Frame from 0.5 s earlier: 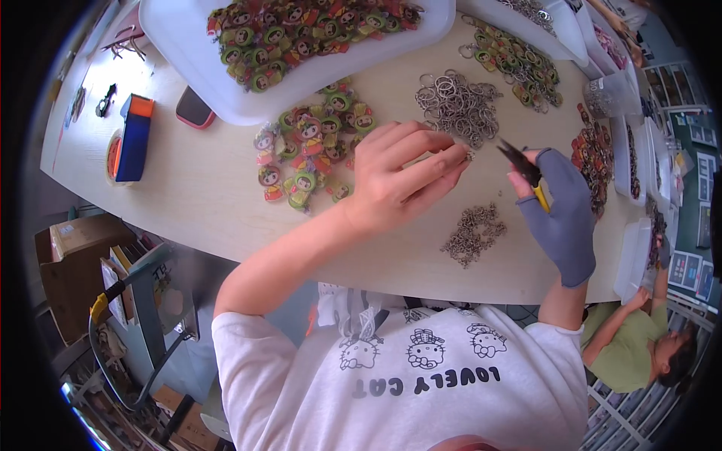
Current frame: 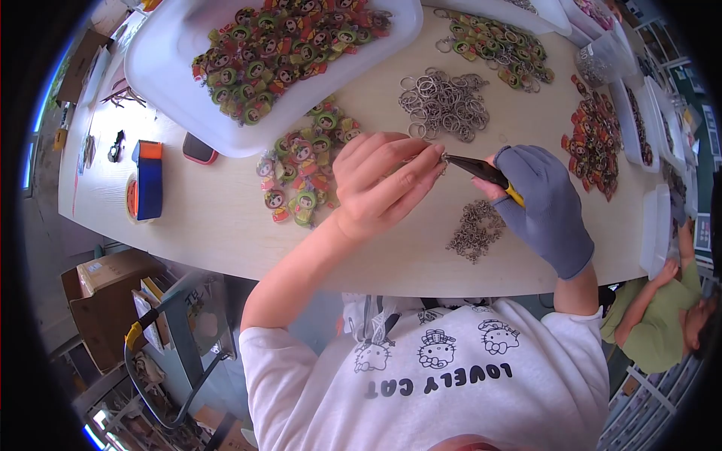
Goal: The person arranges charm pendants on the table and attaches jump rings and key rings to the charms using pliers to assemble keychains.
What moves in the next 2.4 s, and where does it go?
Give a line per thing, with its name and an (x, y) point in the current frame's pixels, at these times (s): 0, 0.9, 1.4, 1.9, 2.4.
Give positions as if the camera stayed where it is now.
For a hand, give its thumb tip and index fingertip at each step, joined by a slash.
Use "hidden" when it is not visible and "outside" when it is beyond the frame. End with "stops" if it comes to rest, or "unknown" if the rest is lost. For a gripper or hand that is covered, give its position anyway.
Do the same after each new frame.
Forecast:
yellow-handled pliers: (494, 177) (451, 176) (448, 182) (467, 172) (561, 121)
cartoon charm with jump ring: (415, 162) hidden hidden (414, 177) (381, 178)
left hand: (430, 162)/(436, 148) (413, 161)/(415, 145) (417, 162)/(419, 149) (434, 168)/(434, 150) (336, 146)/(365, 125)
right hand: (482, 187)/(498, 167) (441, 190)/(459, 165) (443, 196)/(455, 174) (476, 183)/(480, 172) (553, 126)/(551, 111)

